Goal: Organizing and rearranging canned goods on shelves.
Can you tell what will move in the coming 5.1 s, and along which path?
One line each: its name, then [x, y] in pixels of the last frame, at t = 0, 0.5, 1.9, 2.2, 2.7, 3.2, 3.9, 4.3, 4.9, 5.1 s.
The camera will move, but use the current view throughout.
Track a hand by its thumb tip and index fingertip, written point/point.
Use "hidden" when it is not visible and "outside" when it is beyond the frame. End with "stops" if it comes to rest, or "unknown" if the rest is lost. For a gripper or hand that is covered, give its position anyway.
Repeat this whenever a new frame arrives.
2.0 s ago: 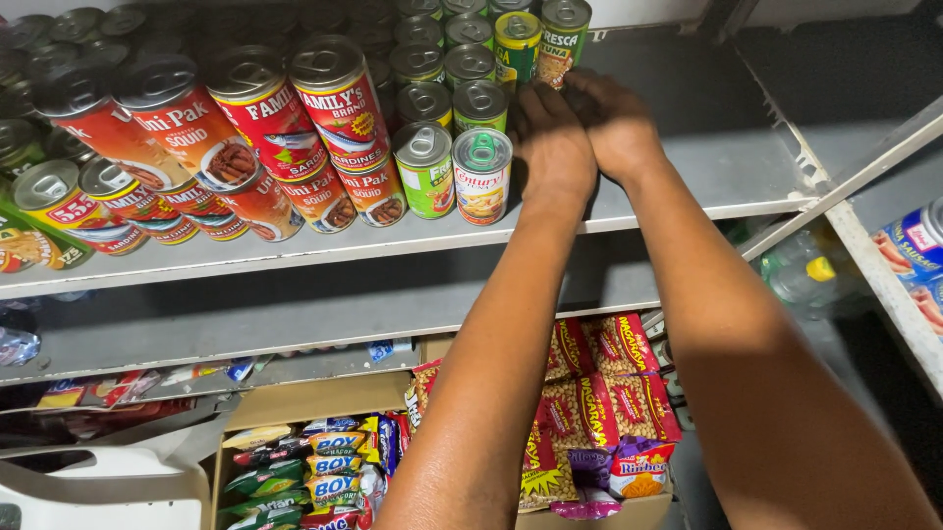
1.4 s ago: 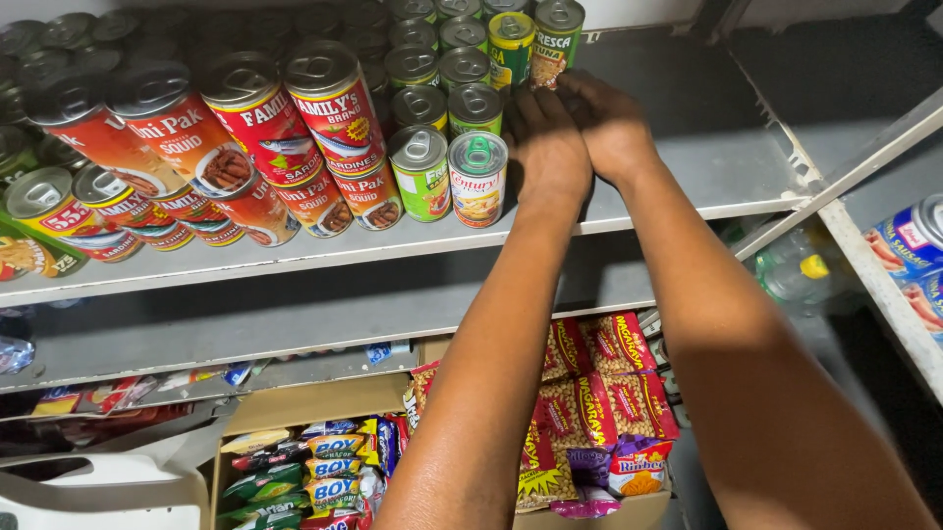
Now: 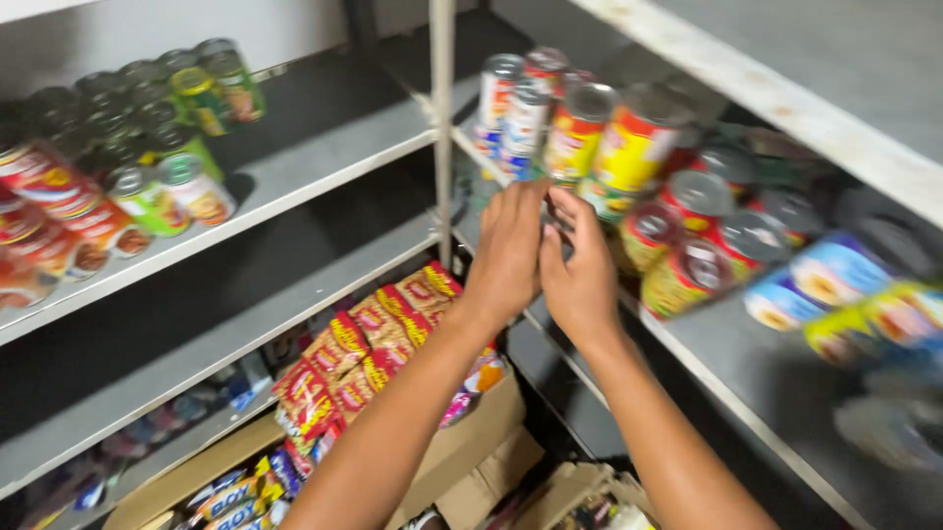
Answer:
light blue milk can: hidden outside [823, 453] [516, 312] [244, 140] [223, 132] [210, 114] stops
light blue and white Doreen milk can: hidden outside [918, 448] [611, 297] [301, 127] [282, 117] [260, 100] stops
left hand: [547, 235]/[547, 179] [935, 482]/outside [777, 463]/[752, 424] [528, 340]/[500, 314] [282, 165]/[247, 146] [292, 167]/[262, 148] [281, 162]/[253, 151] [287, 163]/[253, 149] stops
right hand: [547, 229]/[553, 189] outside [852, 448]/[938, 456] [594, 318]/[644, 287] [317, 158]/[329, 118] [298, 142]/[317, 96] [289, 134]/[300, 112] [294, 136]/[300, 110] stops

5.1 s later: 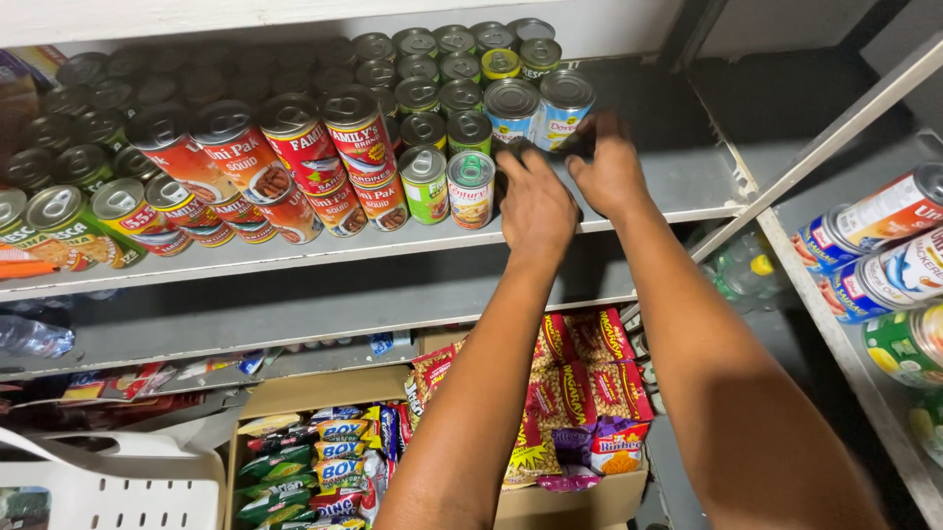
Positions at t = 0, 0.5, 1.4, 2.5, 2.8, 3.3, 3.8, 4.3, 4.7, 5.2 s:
blue and purple milk can: outside outside outside outside outside outside [743, 393] [549, 155] [539, 159] [514, 155]
light blue and white Doreen milk can: outside outside outside outside outside outside [837, 368] [611, 154] [604, 156] [578, 147]
left hand: [559, 184]/[533, 165] [555, 188]/[527, 166] outside outside outside outside [716, 416]/[728, 381] [560, 178]/[545, 160] [568, 231]/[581, 204] [574, 214]/[551, 174]
right hand: [570, 158]/[587, 126] [582, 155]/[595, 136] outside outside outside outside [773, 392]/[879, 390] [598, 167]/[641, 152] [604, 180]/[648, 142] [576, 171]/[606, 158]

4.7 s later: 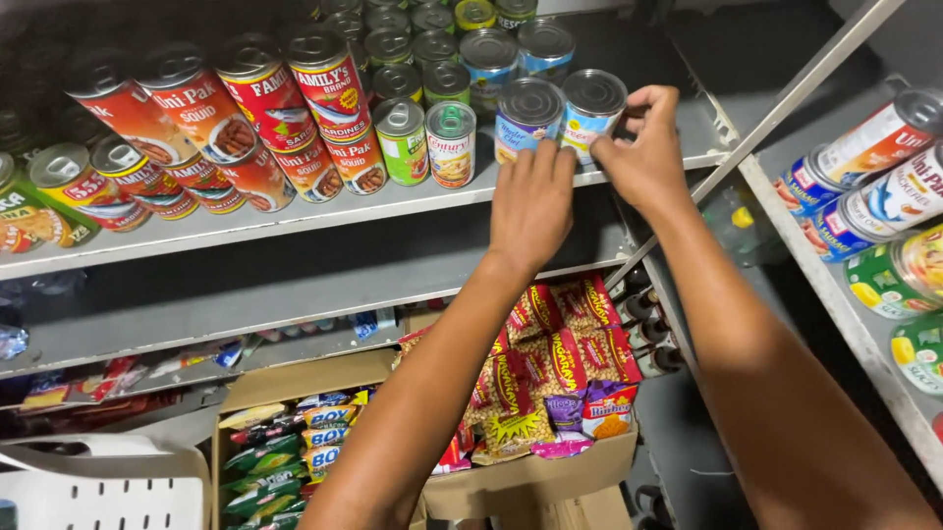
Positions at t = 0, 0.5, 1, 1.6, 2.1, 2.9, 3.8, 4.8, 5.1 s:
blue and purple milk can: [528, 119] [502, 115] stops
light blue and white Doreen milk can: [592, 113] [565, 105] [557, 105] [549, 106] stops
small bright blue can: hidden hidden hidden hidden hidden outside hidden [649, 508] [492, 452]
large bright blue and yellow can: hidden hidden hidden hidden hidden outside outside outside [776, 522]
left hand: [559, 192]/[571, 164] [565, 174]/[540, 134] [562, 179]/[535, 136] [572, 178]/[549, 170] [598, 249]/[577, 198] outside outside outside/[640, 505] outside/[434, 414]
right hand: [593, 139]/[635, 98] [564, 131]/[594, 116] [567, 132]/[584, 123] [568, 136]/[581, 132] [618, 277]/[624, 249] outside outside outside outside

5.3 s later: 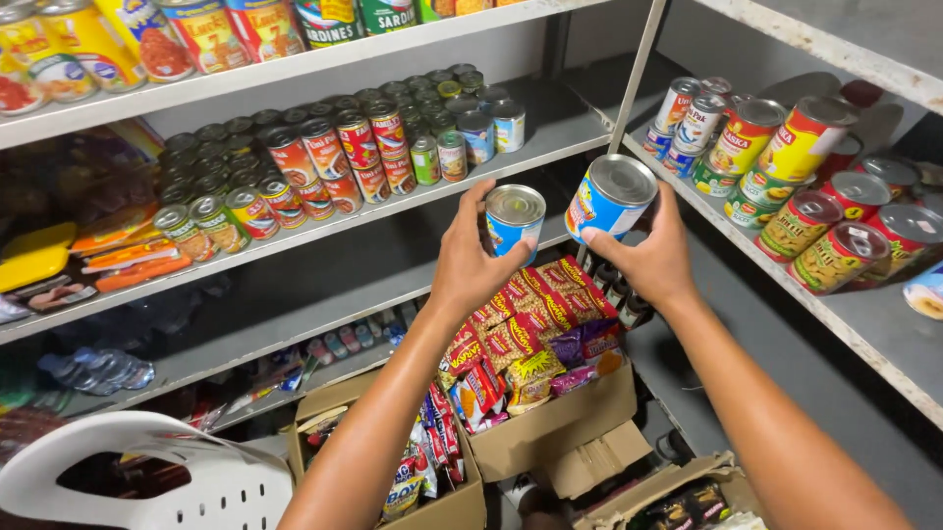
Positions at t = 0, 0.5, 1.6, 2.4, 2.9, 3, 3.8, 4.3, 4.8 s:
small bright blue can: [514, 221] [548, 185] hidden [497, 94] [494, 86] [492, 85] [484, 84] stops
large bright blue and yellow can: [610, 199] [605, 170] [543, 84] [510, 84] [509, 78] [508, 77] [504, 95] [505, 77] [505, 77]
left hand: [531, 240]/[490, 181] [564, 199]/[533, 170] [542, 99]/[519, 72] [490, 80]/[482, 70] [490, 87]/[481, 65] [489, 86]/[481, 67] [505, 58]/[494, 53] [543, 107]/[535, 92] [752, 244]/[755, 207]
right hand: [587, 234]/[626, 176] [589, 192]/[617, 158] [556, 76]/[559, 68] [532, 124]/[528, 87] [531, 119]/[518, 82] [531, 117]/[518, 81] [522, 132]/[510, 96] [542, 134]/[548, 107] [806, 267]/[855, 245]

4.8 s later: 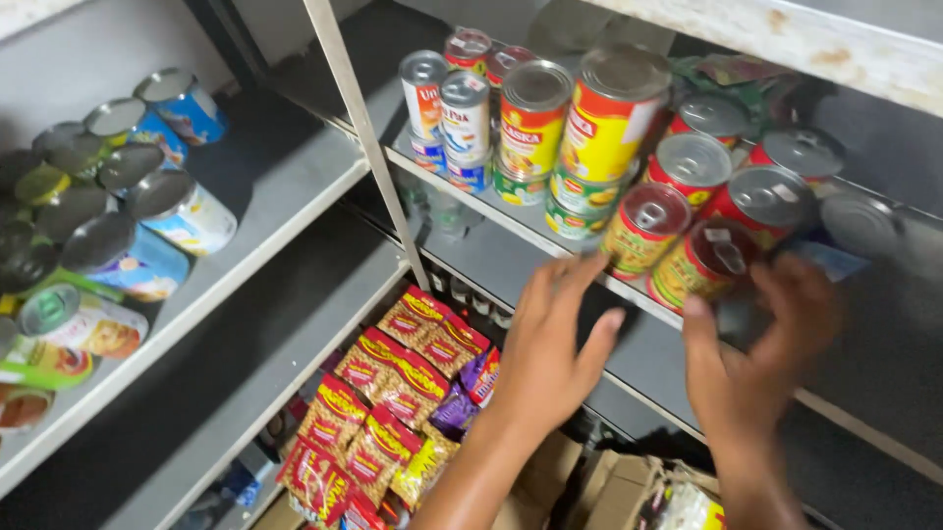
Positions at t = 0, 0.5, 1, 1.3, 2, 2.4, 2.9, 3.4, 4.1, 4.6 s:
small red and yellow can with red lid: [642, 231] [647, 244] [405, 253] [254, 182] [227, 145] [215, 144] [180, 117] [156, 117] stops
small red and yellow can with red lid and price sticker: [701, 265] [713, 271] [489, 245] [311, 162] [229, 103] [214, 99] [208, 102] [203, 95] stops
red corn can with silver lid: [687, 171] [687, 171] [687, 171] hidden hidden hidden hidden hidden [695, 151] [683, 233]
red cream corn can with price sticker: [759, 211] [759, 211] [759, 211] hidden hidden hidden hidden hidden [757, 198] [760, 242]
left hand: [616, 317]/[597, 254] [658, 285]/[640, 256] [418, 301]/[383, 287] [269, 203]/[226, 190] [185, 117]/[167, 93] [169, 110]/[162, 98] [200, 128]/[145, 95] [242, 172]/[178, 127] [694, 205]/[688, 130] [673, 268]/[667, 230]
right hand: [694, 306]/[754, 271] [683, 305]/[734, 280] [472, 291]/[511, 247] [317, 197]/[326, 145] [247, 120]/[251, 81] [257, 127]/[247, 113] [256, 139]/[244, 123] [276, 191]/[275, 175] [711, 251]/[794, 194] [705, 269]/[766, 267]

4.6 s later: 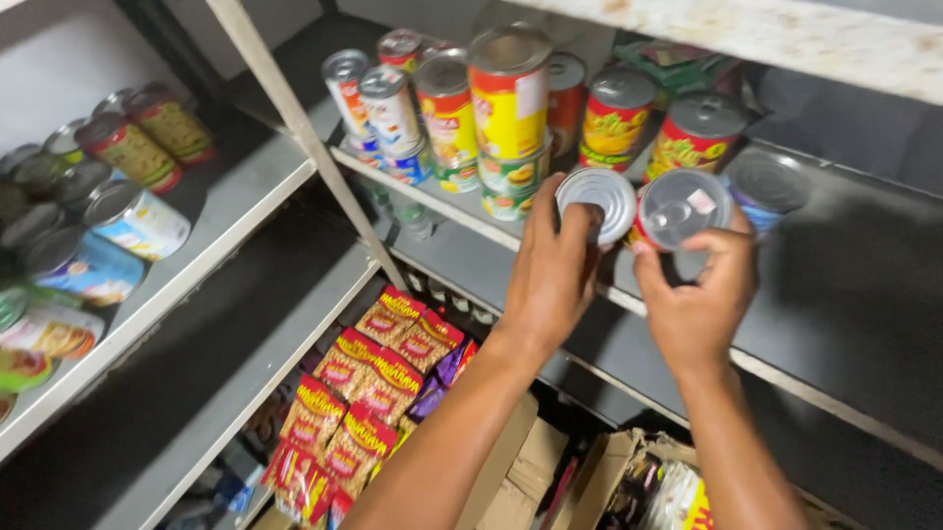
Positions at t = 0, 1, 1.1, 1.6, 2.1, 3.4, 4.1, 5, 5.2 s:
red corn can with silver lid: [595, 208] [173, 157] [153, 158] [149, 143] [159, 141] [147, 143] stops
red cream corn can with price sticker: [679, 215] [210, 132] [202, 130] [197, 122] [206, 114] [198, 112] stops
red corn can with silver lid: [616, 118] hidden hidden hidden hidden [616, 108] [484, 192] [112, 164] [97, 174]
red whole kernel corn can: [695, 137] hidden hidden hidden hidden [677, 152] [674, 178] [209, 134] [214, 144]
left hand: [603, 245]/[588, 207] [198, 163]/[155, 149] [184, 166]/[124, 145] [183, 158]/[107, 131] [187, 157]/[120, 130] [627, 136]/[620, 73] [578, 214]/[550, 195] [191, 163]/[151, 156] [207, 205]/[147, 165]
right hand: [641, 247]/[691, 239] [229, 146]/[234, 109] [218, 142]/[217, 102] [213, 143]/[218, 74] [216, 159]/[209, 113] [667, 177]/[707, 134] [681, 252]/[719, 237] [217, 138]/[227, 107] [227, 146]/[234, 108]

